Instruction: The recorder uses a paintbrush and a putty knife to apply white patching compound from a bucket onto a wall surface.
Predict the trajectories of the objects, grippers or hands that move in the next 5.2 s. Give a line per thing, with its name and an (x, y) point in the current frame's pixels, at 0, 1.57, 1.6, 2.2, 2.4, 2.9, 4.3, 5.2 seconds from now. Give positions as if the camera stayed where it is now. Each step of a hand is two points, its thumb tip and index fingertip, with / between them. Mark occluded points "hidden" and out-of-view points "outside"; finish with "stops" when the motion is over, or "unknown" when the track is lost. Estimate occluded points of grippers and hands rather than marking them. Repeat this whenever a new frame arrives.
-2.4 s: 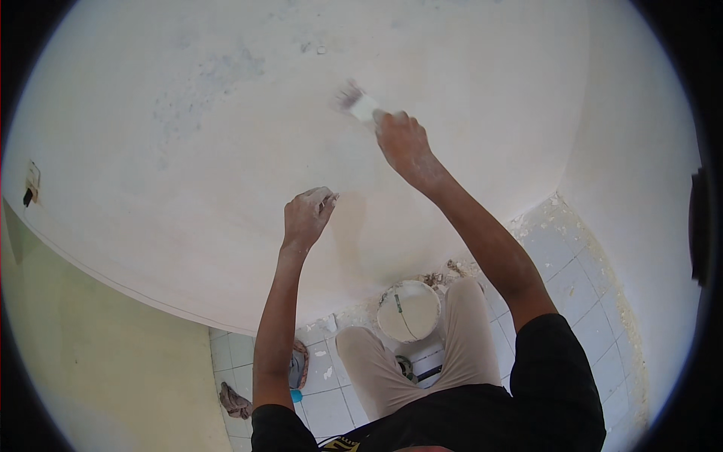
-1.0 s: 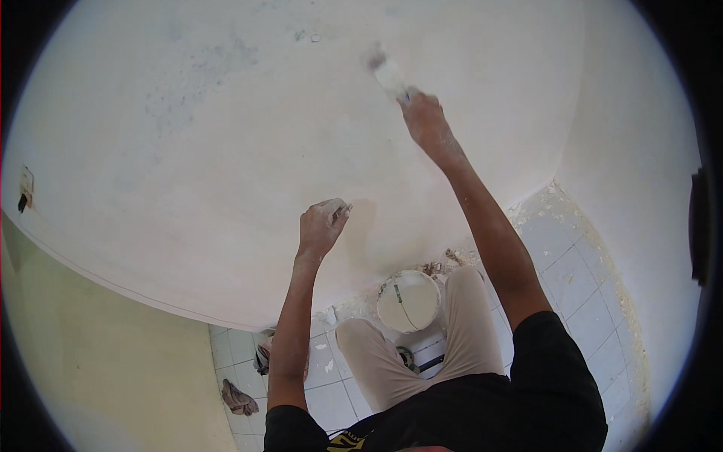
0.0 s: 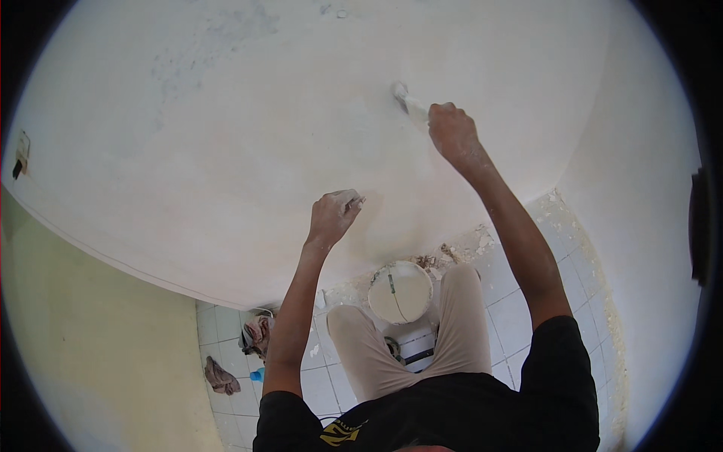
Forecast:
paint-covered flat paintbrush: (416, 110) (369, 127) (373, 141) (343, 79) (375, 157) (357, 107) (321, 142) (327, 140)
left hand: (363, 201)/(356, 205) (377, 254)/(385, 260) (377, 255)/(384, 261) (373, 259)/(381, 265) (373, 259)/(382, 265) (368, 260)/(375, 261) (345, 298)/(345, 293) (342, 296)/(343, 295)
right hand: (437, 116)/(439, 116) (381, 144)/(380, 157) (383, 157)/(383, 169) (357, 108)/(362, 122) (387, 173)/(387, 185) (373, 139)/(374, 155) (334, 163)/(334, 177) (336, 158)/(342, 156)

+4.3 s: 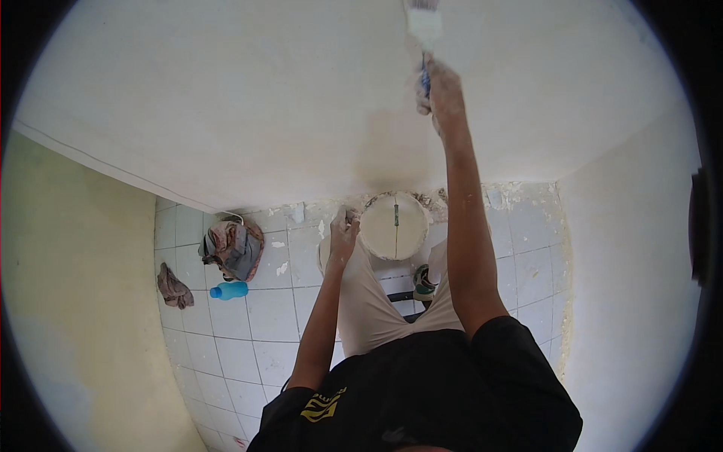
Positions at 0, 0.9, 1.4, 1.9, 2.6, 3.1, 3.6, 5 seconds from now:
paint-covered flat paintbrush: (425, 32) (429, 34) (432, 78) (416, 69) outside (437, 116) (436, 13) (449, 76)
right hand: (433, 61)/(421, 77) (436, 57)/(436, 59) (429, 101)/(426, 112) (406, 99)/(413, 100) (458, 38)/(446, 55) (437, 134)/(433, 143) (434, 58)/(425, 67) (447, 91)/(447, 100)

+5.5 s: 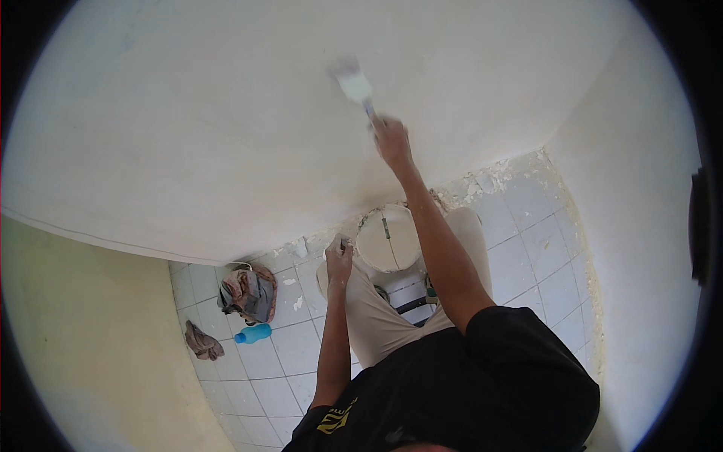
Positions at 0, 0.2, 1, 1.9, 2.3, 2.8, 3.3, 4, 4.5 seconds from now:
paint-covered flat paintbrush: (358, 89) (394, 156) (416, 136) (392, 57) (365, 59) outside (351, 45) outside (367, 85)
right hand: (374, 127)/(370, 123) (401, 172)/(398, 156) (421, 141)/(421, 154) (402, 72)/(410, 91) (381, 87)/(379, 107) (349, 11)/(349, 36) (361, 78)/(363, 102) outside/(344, 22) (386, 113)/(385, 136)

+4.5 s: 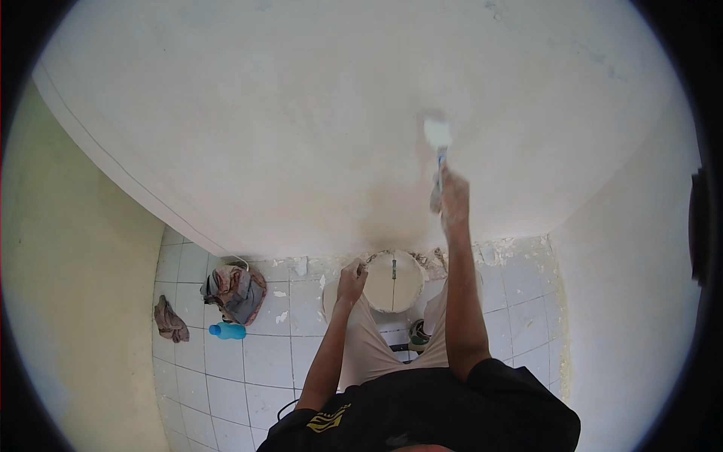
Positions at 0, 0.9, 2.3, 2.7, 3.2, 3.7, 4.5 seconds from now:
paint-covered flat paintbrush: (438, 137) (443, 235) (420, 288) (418, 288) (424, 277) (413, 298) (428, 299)
white bucket of compound: (393, 281) (393, 281) (393, 277) (392, 278) (414, 272) (450, 312) (452, 322)
left hand: (366, 270)/(365, 267) (365, 268)/(363, 266) (393, 267)/(392, 270) (398, 268)/(398, 272) (413, 261)/(418, 264) (443, 265)/(453, 265) (452, 278)/(458, 276)
right hand: (446, 164)/(438, 182) (444, 253)/(440, 260) (427, 295)/(427, 302) (425, 294)/(428, 298) (425, 275)/(429, 278) (410, 288)/(419, 283) (427, 302)/(431, 295)

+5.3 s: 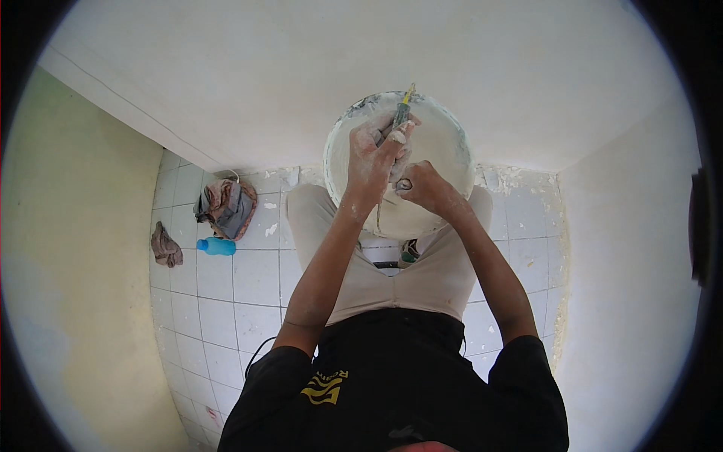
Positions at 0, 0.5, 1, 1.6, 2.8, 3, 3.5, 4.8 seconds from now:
paint-covered flat paintbrush: (402, 185) (420, 182) (416, 191) (411, 195) (397, 209) (396, 208) (393, 211) (409, 188)
white bucket of compound: (399, 165) (405, 166) (415, 166) (407, 176) (381, 176) (382, 177) (385, 175) (393, 184)
left hand: (407, 127)/(417, 128) (416, 149)/(421, 146) (415, 176)/(412, 161) (386, 185)/(398, 174) (377, 193)/(376, 169) (377, 190)/(367, 174) (377, 184)/(377, 165) (389, 195)/(385, 177)
right hand: (405, 192)/(404, 187) (411, 187)/(415, 178) (413, 190)/(414, 186) (407, 182)/(409, 191) (405, 203)/(405, 202) (401, 204)/(400, 203) (397, 201)/(398, 203) (407, 192)/(409, 189)

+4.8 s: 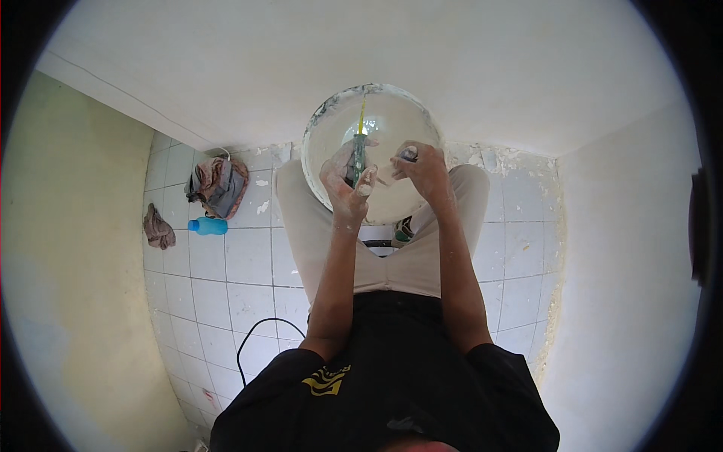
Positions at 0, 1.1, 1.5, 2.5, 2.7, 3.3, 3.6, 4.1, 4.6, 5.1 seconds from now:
paint-covered flat paintbrush: (399, 163) (368, 190) (363, 192) (412, 174) (413, 172) (396, 163) (398, 157) (432, 28) outside (426, 31)
left hand: (373, 168)/(370, 149) (359, 155)/(357, 140) (353, 150)/(354, 136) (363, 126)/(372, 126) (373, 120)/(379, 124) (368, 154)/(369, 156) (335, 155)/(328, 156) (343, 112)/(347, 105) (352, 127)/(355, 124) (358, 143)/(359, 141)
right hand: (396, 167)/(399, 164) (367, 189)/(372, 186) (360, 197)/(365, 195) (427, 206)/(420, 196) (410, 194)/(410, 186) (393, 177)/(391, 179) (395, 170)/(393, 172) (440, 51)/(434, 59) outside (434, 37)/(431, 47)

